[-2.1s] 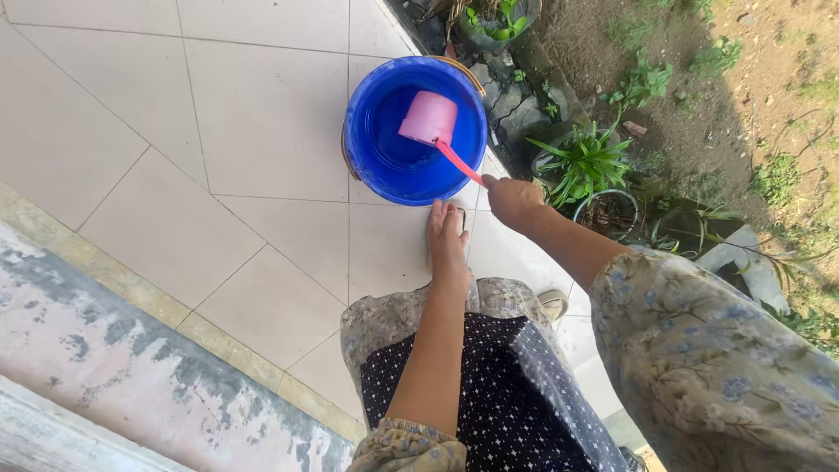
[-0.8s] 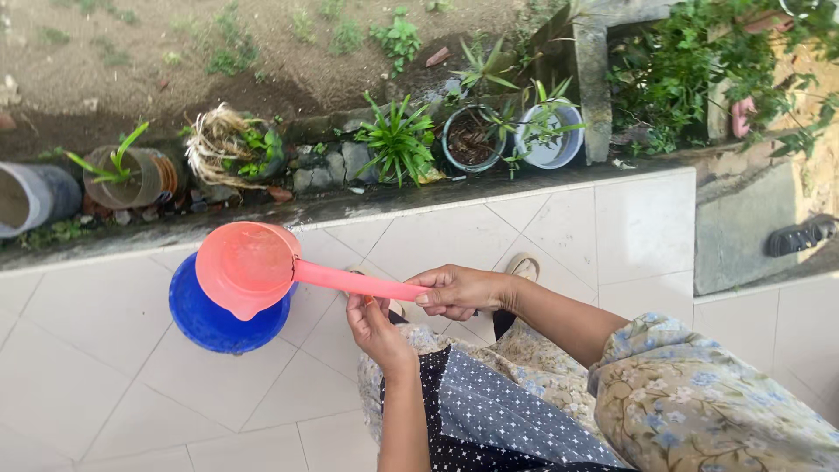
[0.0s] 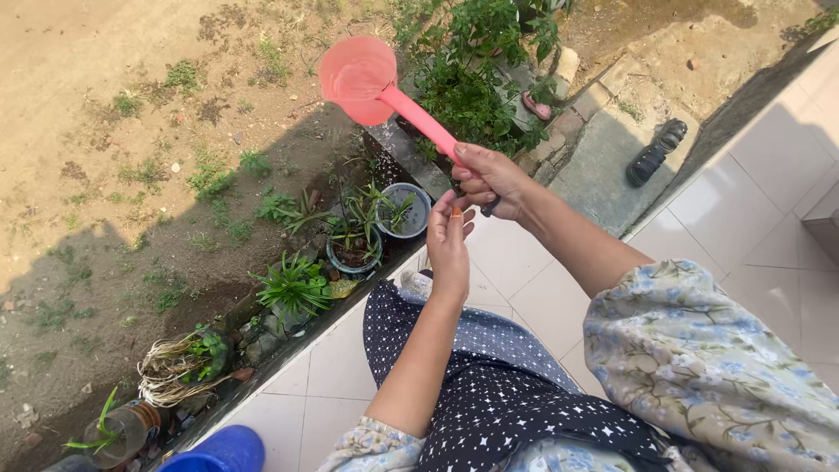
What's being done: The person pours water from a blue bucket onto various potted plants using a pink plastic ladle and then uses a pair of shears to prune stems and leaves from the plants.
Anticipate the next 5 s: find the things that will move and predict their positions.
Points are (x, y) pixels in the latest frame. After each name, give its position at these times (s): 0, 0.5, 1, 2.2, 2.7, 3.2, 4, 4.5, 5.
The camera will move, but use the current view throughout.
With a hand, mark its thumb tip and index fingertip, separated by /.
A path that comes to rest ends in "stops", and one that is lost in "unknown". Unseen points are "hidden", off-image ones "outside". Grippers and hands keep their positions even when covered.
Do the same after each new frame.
pink plastic ladle: (380, 92) outside outside outside outside outside outside outside outside
left hand: (454, 212)/(452, 194) (566, 132)/(567, 118) (597, 27)/(591, 17) outside outside outside outside outside outside
right hand: (461, 148)/(453, 153) outside outside outside outside outside outside outside outside

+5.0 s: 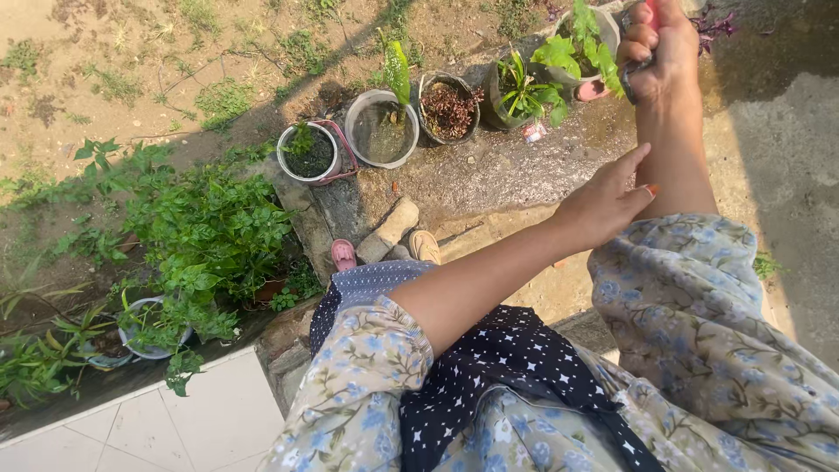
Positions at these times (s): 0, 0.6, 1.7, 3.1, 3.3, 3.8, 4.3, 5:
pink plastic ladle: (650, 7) (649, 17) (664, 12) (385, 26) (321, 48) (233, 100) (235, 94) (294, 63)
left hand: (655, 187)/(641, 138) (658, 199)/(651, 158) (658, 200)/(651, 159) (488, 167)/(477, 142) (451, 167)/(439, 142) (383, 180)/(372, 159) (392, 173)/(389, 155) (434, 166)/(435, 151)
right hand: outside/(652, 8) (661, 3)/(652, 14) outside/(667, 12) (412, 41)/(400, 47) (349, 60)/(347, 66) (246, 99)/(251, 106) (269, 102)/(263, 108) (328, 74)/(321, 82)

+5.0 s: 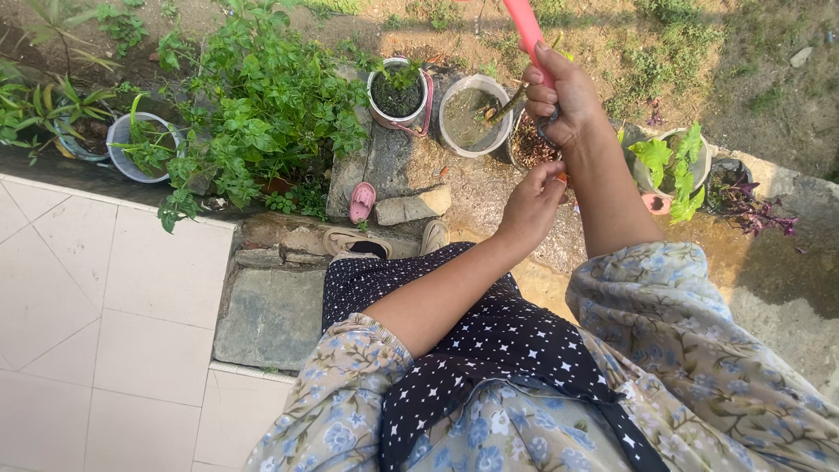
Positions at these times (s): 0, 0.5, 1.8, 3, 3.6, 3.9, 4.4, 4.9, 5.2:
pink plastic ladle: (519, 13) (436, 12) (51, 2) outside (86, 2) (123, 5) outside outside outside
left hand: (560, 183)/(563, 171) (520, 162)/(523, 148) (194, 135)/(199, 114) outside/(56, 170) outside/(65, 167) outside/(52, 160) outside outside outside
right hand: (541, 45)/(524, 46) (465, 34)/(449, 40) (137, 42)/(138, 47) (35, 80)/(40, 84) (97, 100)/(103, 95) (119, 113)/(139, 91) outside outside outside

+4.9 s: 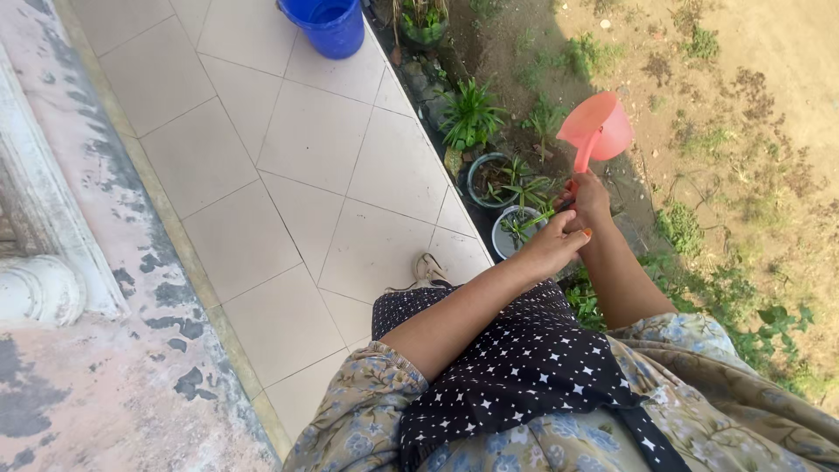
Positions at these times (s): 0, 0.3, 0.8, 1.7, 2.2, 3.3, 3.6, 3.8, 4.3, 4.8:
pink plastic ladle: (591, 138) (575, 74) outside outside (332, 35) outside (504, 11) (597, 91) (728, 315) (715, 333)
left hand: (588, 233)/(572, 213) (548, 177)/(540, 161) (439, 43)/(438, 41) (326, 14)/(334, 24) (313, 42)/(320, 56) (362, 25)/(373, 35) (437, 69)/(449, 85) (503, 153)/(524, 158) (526, 223)/(548, 227) (534, 219)/(551, 227)
right hand: (575, 173)/(579, 171) (539, 123)/(543, 117) (434, 9)/(436, 8) outside (338, 64)/(340, 67) (391, 25)/(384, 27) (461, 96)/(456, 96) (525, 165)/(520, 162) (702, 325)/(702, 319) (678, 353)/(655, 345)

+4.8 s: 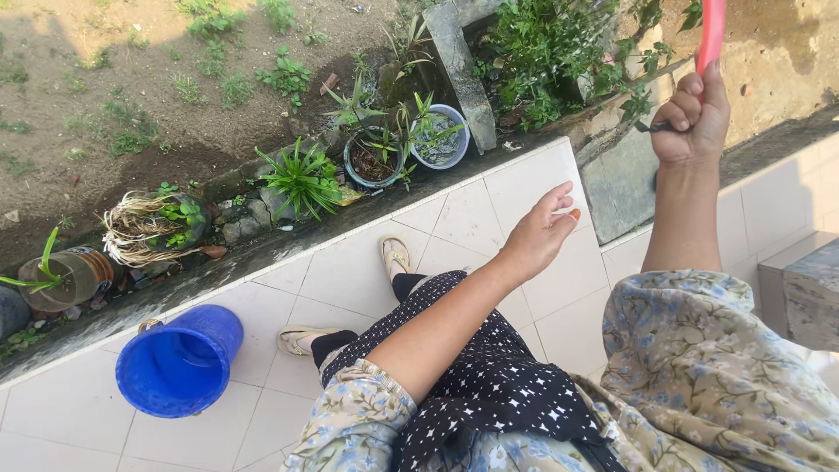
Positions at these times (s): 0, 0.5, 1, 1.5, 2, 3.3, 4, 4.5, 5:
pink plastic ladle: (714, 16) (536, 56) (379, 154) (434, 133) (408, 130) (372, 152) outside outside outside
left hand: (577, 214)/(568, 184) (522, 242)/(514, 235) (470, 279)/(467, 263) (495, 289)/(493, 270) (491, 287)/(489, 269) (436, 302)/(434, 280) (233, 391)/(226, 361) outside/(83, 448) outside
right hand: (723, 64)/(704, 86) (590, 154)/(580, 150) (479, 223)/(471, 222) (522, 210)/(502, 203) (507, 209)/(487, 199) (478, 213)/(459, 203) outside outside outside

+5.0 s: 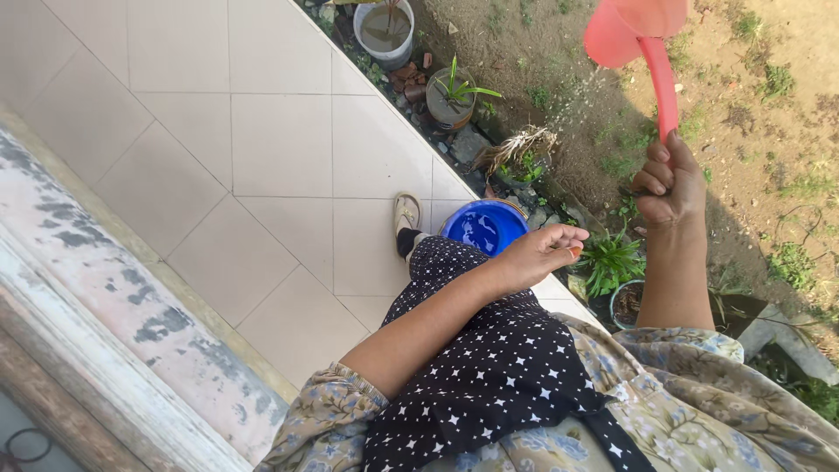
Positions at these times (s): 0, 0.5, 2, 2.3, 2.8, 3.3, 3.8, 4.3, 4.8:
pink plastic ladle: (646, 37) outside outside outside outside outside outside outside outside
left hand: (579, 252)/(587, 236) (504, 151)/(519, 137) outside outside outside outside outside outside outside
right hand: (677, 129)/(663, 122) outside outside outside outside outside outside outside outside

